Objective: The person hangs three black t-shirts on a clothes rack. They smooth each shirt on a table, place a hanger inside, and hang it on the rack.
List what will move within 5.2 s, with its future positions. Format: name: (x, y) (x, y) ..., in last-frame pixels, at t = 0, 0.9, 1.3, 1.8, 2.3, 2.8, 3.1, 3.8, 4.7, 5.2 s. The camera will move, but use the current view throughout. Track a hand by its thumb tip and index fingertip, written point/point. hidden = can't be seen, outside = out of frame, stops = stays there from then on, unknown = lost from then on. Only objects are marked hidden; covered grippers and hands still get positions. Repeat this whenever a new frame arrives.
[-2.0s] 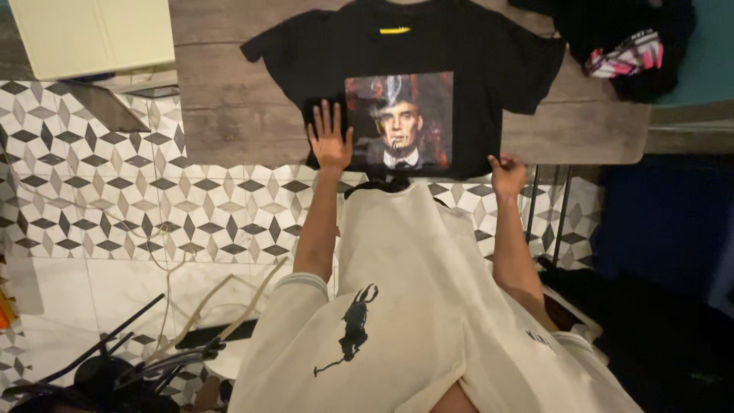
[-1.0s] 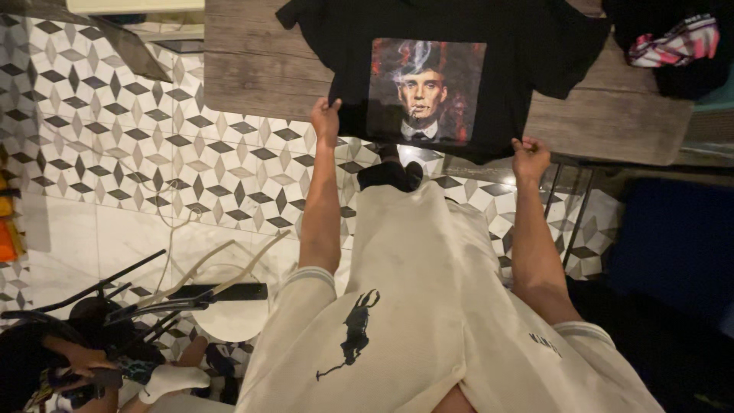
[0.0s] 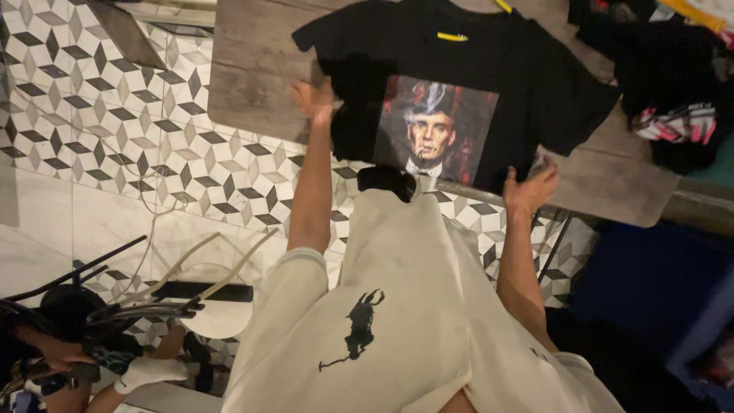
yellow plastic hanger: (468, 14) outside stops
left hand: (327, 76)/(301, 76) (315, 15)/outside (408, 13)/outside outside (430, 20)/outside (415, 36)/outside (415, 36)/outside (337, 11)/outside (287, 58)/(256, 52) (345, 85)/(332, 86)
right hand: (506, 169)/(550, 159) (474, 139)/(541, 128) (474, 139)/(540, 127) (471, 140)/(538, 128) (537, 118)/(571, 131) (606, 103)/(622, 107) (573, 101)/(616, 97) (514, 99)/(558, 83) stops

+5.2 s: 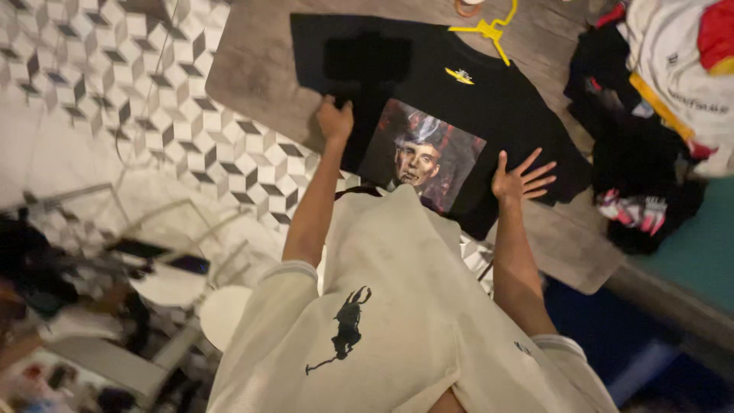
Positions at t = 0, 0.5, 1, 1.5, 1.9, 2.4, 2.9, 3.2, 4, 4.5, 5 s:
black t-shirt with portrait print: (430, 130) (431, 136) (434, 133) (435, 134) (430, 136) (443, 171) (469, 227) (487, 281) (471, 400) (467, 397) (508, 399)
yellow plastic hanger: (487, 33) (487, 33) (487, 33) (490, 34) (500, 52) (525, 141) (551, 259) (564, 351) outside outside outside
left hand: (348, 99)/(335, 96) (315, 106)/(306, 105) (371, 155)/(361, 127) (295, 137)/(266, 108) (361, 82)/(347, 42) (441, 92)/(446, 73) (508, 189)/(520, 178) (557, 282)/(575, 279) outside outside outside
right hand: (503, 152)/(544, 150) (502, 152)/(545, 149) (518, 85)/(544, 62) (523, 82)/(534, 70) (532, 116)/(542, 112) (548, 205)/(560, 207) (552, 319)/(565, 331) (548, 410)/outside outside outside outside

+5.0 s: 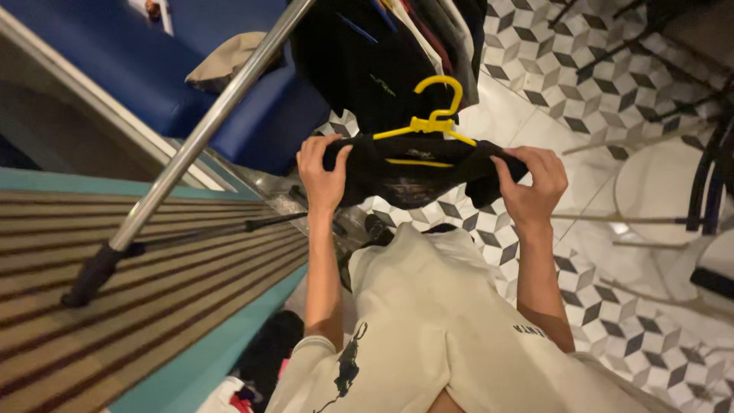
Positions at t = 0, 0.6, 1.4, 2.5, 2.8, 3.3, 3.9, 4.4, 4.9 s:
black t-shirt with portrait print: (413, 178) (377, 141) (364, 96) (366, 87) (367, 87) (378, 103) stops
yellow plastic hanger: (431, 126) (388, 73) (352, 8) (366, 20) (366, 20) (366, 20) hidden hidden hidden
left hand: (350, 146)/(339, 138) (302, 71)/(290, 54) (299, 8)/outside (436, 120)/(412, 91) (449, 130)/(417, 100) (459, 181)/(439, 163) (443, 268)/(420, 261) (454, 381)/(431, 385) (463, 406)/outside
right hand: (498, 157)/(511, 153) (436, 134)/(437, 122) (394, 68)/(395, 57) (411, 72)/(406, 35) (424, 78)/(420, 41) (449, 126)/(446, 83) (486, 233)/(467, 201) (471, 303)/(445, 283) (449, 355)/(418, 348)

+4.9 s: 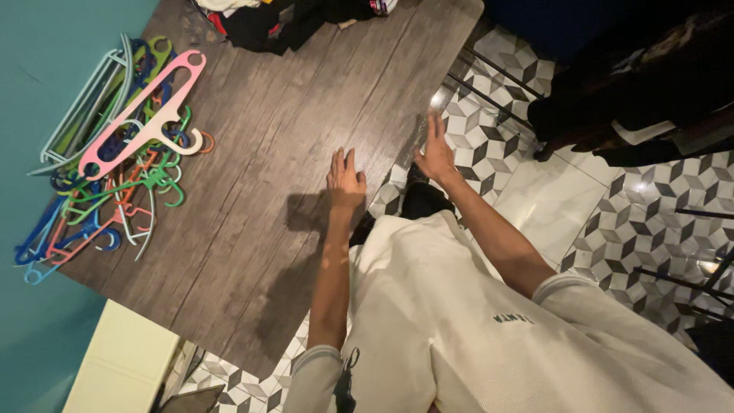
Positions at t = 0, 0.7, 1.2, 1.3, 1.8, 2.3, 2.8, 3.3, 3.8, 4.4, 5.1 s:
black t-shirt with pink LISA print: (376, 7) (376, 7) (376, 7) outside outside (379, 26) (353, 119) (320, 146) (233, 156) (285, 172) (285, 170)
left hand: (362, 173)/(351, 148) (354, 168)/(342, 143) (354, 131)/(334, 106) (353, 122)/(334, 100) (376, 77)/(337, 50) (381, 53)/(368, 43) (320, 161)/(316, 166) (280, 203)/(268, 208) (239, 241)/(216, 229) (298, 241)/(279, 257) (304, 240)/(287, 251)
right hand: (417, 150)/(434, 109) (388, 141)/(388, 113) outside outside outside (406, 26)/outside (359, 93)/(349, 89) (307, 135)/(284, 113) (280, 111)/(250, 111) (308, 127)/(313, 100) (323, 121)/(331, 105)

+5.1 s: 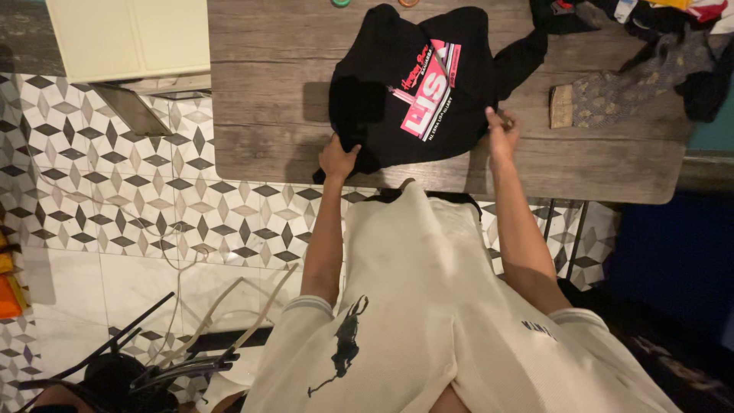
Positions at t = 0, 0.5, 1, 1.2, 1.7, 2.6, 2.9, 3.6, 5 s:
black t-shirt with pink LISA print: (417, 94) (434, 102) (445, 109) (449, 110) (452, 123) (444, 131) (427, 132) (420, 127) (416, 115)
left hand: (359, 147)/(339, 136) (364, 149)/(338, 134) (361, 144)/(340, 134) (358, 144)/(340, 134) (357, 140)/(338, 134) (328, 126)/(314, 127) (342, 125)/(311, 103) (356, 137)/(337, 113) (350, 135)/(331, 111)
right hand: (489, 109)/(506, 109) (508, 115)/(522, 101) (581, 138)/(565, 117) (579, 143)/(567, 129) (572, 177)/(559, 164) (556, 211)/(571, 214) (540, 153)/(558, 142) (494, 93)/(507, 71) outside

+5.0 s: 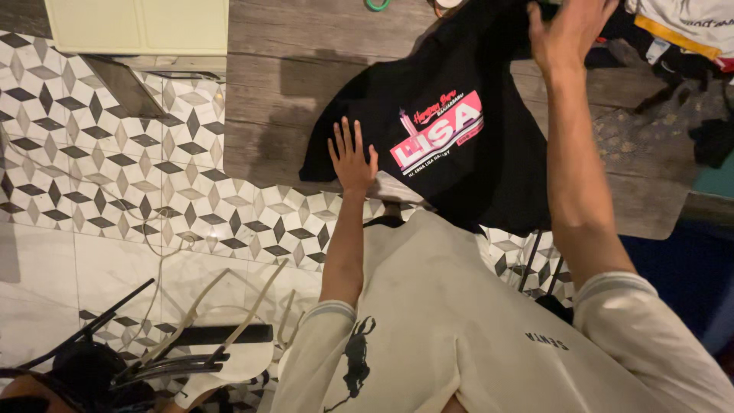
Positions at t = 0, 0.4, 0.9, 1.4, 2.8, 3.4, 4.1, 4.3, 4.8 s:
black t-shirt with pink LISA print: (440, 133) (440, 135) (439, 131) (444, 136) (431, 159) (430, 154) (430, 149) (432, 139) (441, 98)
left hand: (370, 146)/(355, 121) (369, 148)/(355, 123) (362, 136)/(358, 107) (442, 209)/(422, 195) (405, 210)/(401, 203) (383, 189)/(377, 194) (386, 123)/(361, 103) (395, 106)/(374, 84) (409, 49)/(394, 24)
right hand: (533, 25)/outside (512, 159)/(545, 143) (546, 184)/(553, 183) (539, 196)/(553, 198) (473, 251)/(476, 238) (498, 206)/(501, 199) (473, 106)/(496, 77) (468, 100)/(498, 73) (503, 43)/(538, 26)

